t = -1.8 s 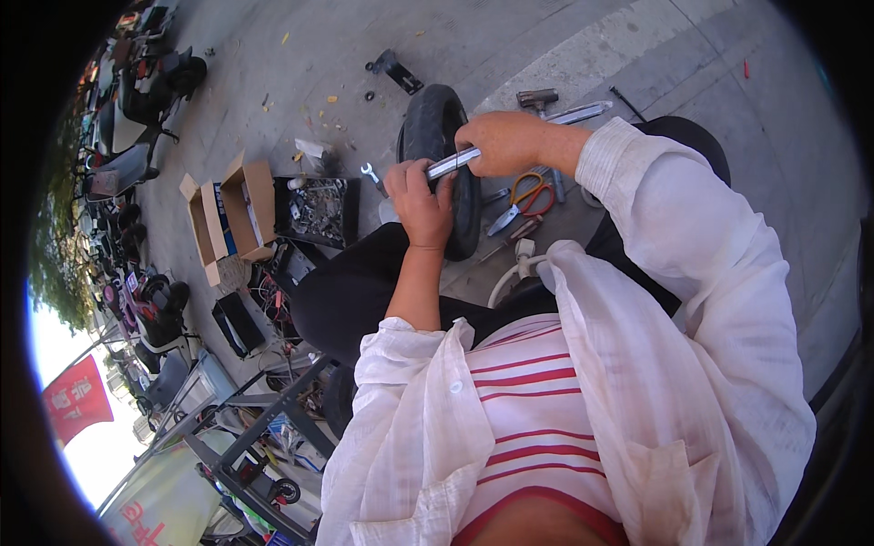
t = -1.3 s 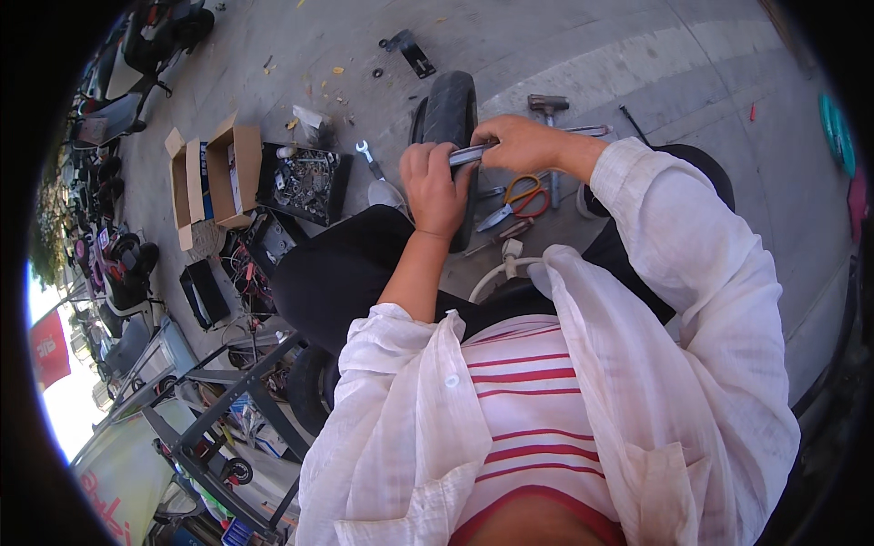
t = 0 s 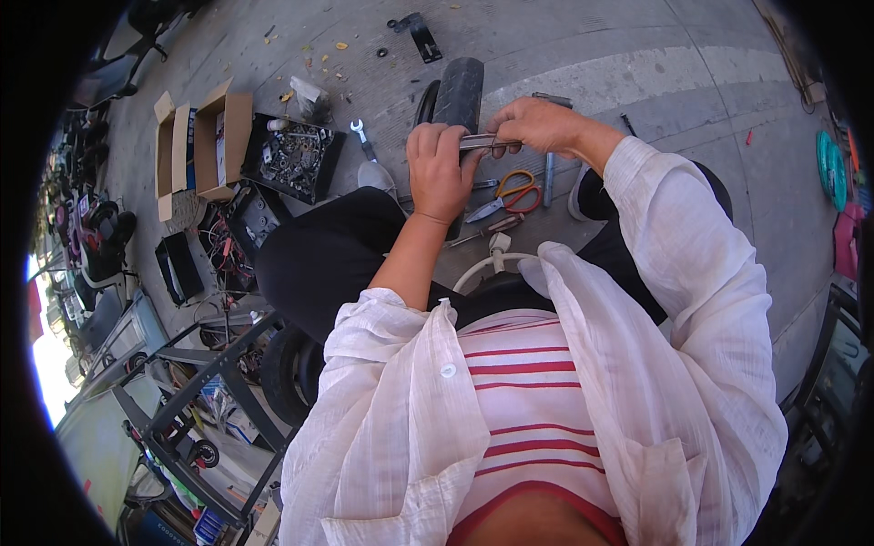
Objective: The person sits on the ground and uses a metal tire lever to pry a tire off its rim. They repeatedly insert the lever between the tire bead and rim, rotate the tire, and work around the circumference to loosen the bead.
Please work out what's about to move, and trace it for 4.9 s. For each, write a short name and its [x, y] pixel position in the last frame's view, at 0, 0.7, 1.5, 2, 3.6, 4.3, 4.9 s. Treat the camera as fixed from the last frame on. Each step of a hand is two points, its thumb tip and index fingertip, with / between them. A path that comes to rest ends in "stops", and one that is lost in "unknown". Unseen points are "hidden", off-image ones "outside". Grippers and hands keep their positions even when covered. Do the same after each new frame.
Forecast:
black scooter tire on its rim: [451, 136] [454, 135] [440, 137] [445, 150] [441, 151] [445, 150] [428, 160]
flat chrome tire lever: [498, 142] [502, 141] [511, 138] [501, 120] [578, 49] [556, 135] [542, 181]
left hand: [478, 154]/[464, 133] [479, 152]/[465, 132] [478, 155]/[460, 135] [449, 134]/[405, 124] [417, 150]/[395, 152] [443, 156]/[406, 139] [418, 180]/[387, 158]
right hand: [499, 140]/[489, 147] [501, 139]/[489, 143] [503, 142]/[495, 140] [505, 124]/[495, 126] [546, 8]/[537, 33] [538, 173]/[541, 169] [552, 183]/[558, 181]

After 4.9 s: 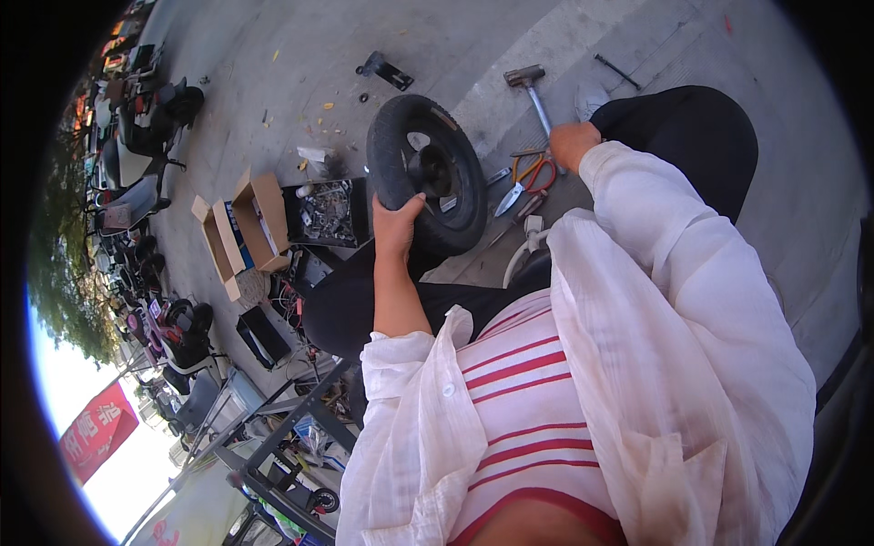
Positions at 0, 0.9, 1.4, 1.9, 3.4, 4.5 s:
black scooter tire on its rim: [426, 173] [424, 170] [428, 167] [428, 165] [440, 162] [431, 166]
flat chrome tire lever: [544, 152] [472, 194] [461, 192] [472, 177] [481, 87] [486, 156]
left hand: [421, 194]/[393, 185] [401, 185]/[364, 179] [414, 191]/[371, 181] [419, 193]/[377, 179] [438, 175]/[411, 175] [433, 193]/[408, 189]
right hand: [553, 150]/[560, 146] [485, 200]/[479, 199] [460, 194]/[459, 196] [435, 182]/[442, 185] [479, 109]/[468, 105] [482, 178]/[484, 176]

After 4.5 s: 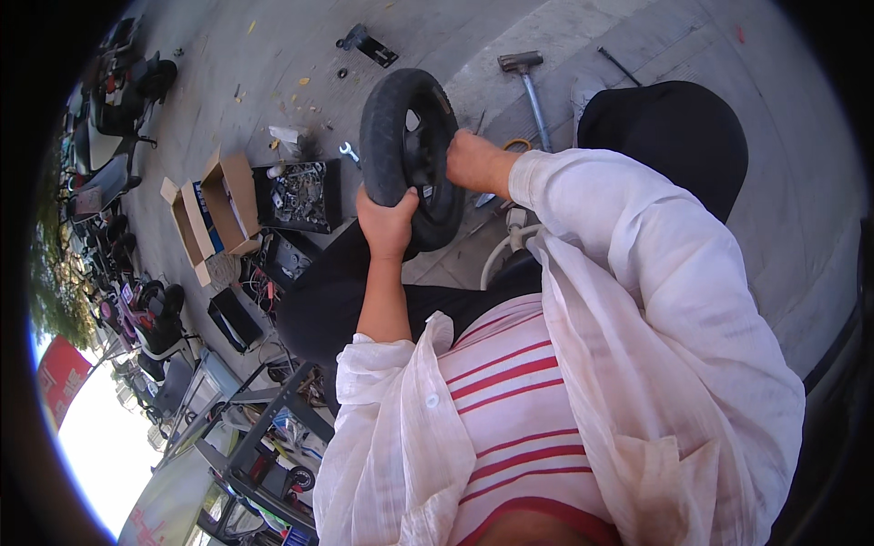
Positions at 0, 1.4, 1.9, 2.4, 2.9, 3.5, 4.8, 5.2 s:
black scooter tire on its rim: [412, 158] [400, 153] [405, 152] [415, 157] [415, 156] [410, 157] [400, 147] [402, 138]
flat chrome tire lever: [471, 147] [492, 143] [495, 99] [481, 131] [461, 143] [465, 156] [514, 205] [497, 227]
left hand: [414, 189]/[386, 182] [394, 177]/[372, 173] [407, 180]/[381, 173] [429, 204]/[400, 196] [429, 204]/[401, 196] [421, 199]/[395, 192] [383, 148]/[354, 150] [375, 131]/[350, 141]
right hand: [466, 171]/[468, 169] [491, 153]/[490, 150] [494, 121]/[496, 126] [470, 115]/[466, 138] [446, 133]/[444, 151] [451, 153]/[455, 165] [541, 215]/[558, 203] [531, 251]/[536, 247]

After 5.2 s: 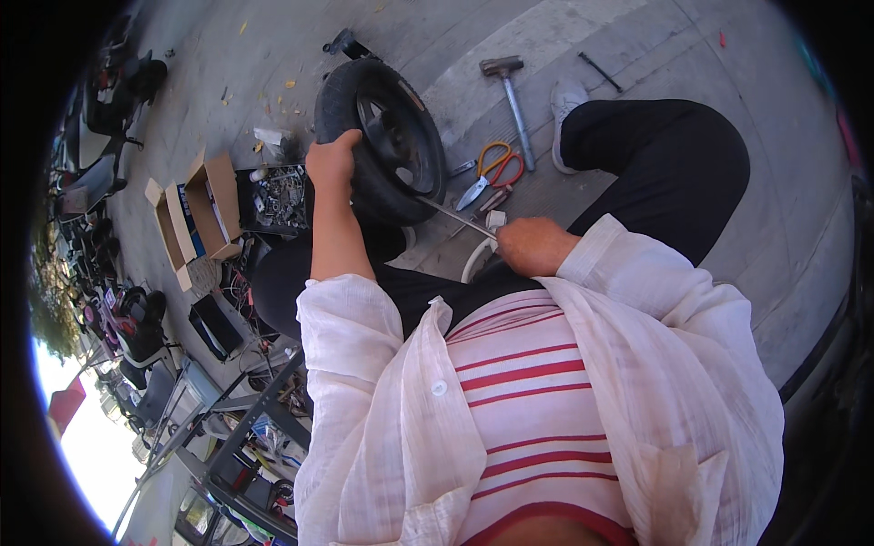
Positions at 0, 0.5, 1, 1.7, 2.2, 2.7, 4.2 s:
black scooter tire on its rim: [381, 141] [383, 126] [376, 120] [387, 138] [387, 129] [382, 123] [398, 149]
flat chrome tire lever: [475, 227] [466, 212] [457, 203] [462, 212] [454, 195] [444, 179] hidden
left hand: [355, 133]/[330, 144] [327, 114]/[333, 117] [371, 147]/[324, 146] [376, 155]/[344, 152] [373, 133]/[322, 138] [359, 115]/[320, 118] [395, 202]/[352, 183]
right hand: [510, 249]/[516, 247] [481, 230]/[491, 227] [468, 218]/[480, 220] [477, 229]/[486, 227] [474, 215]/[483, 217] [461, 195]/[471, 203] [431, 158]/[436, 156]

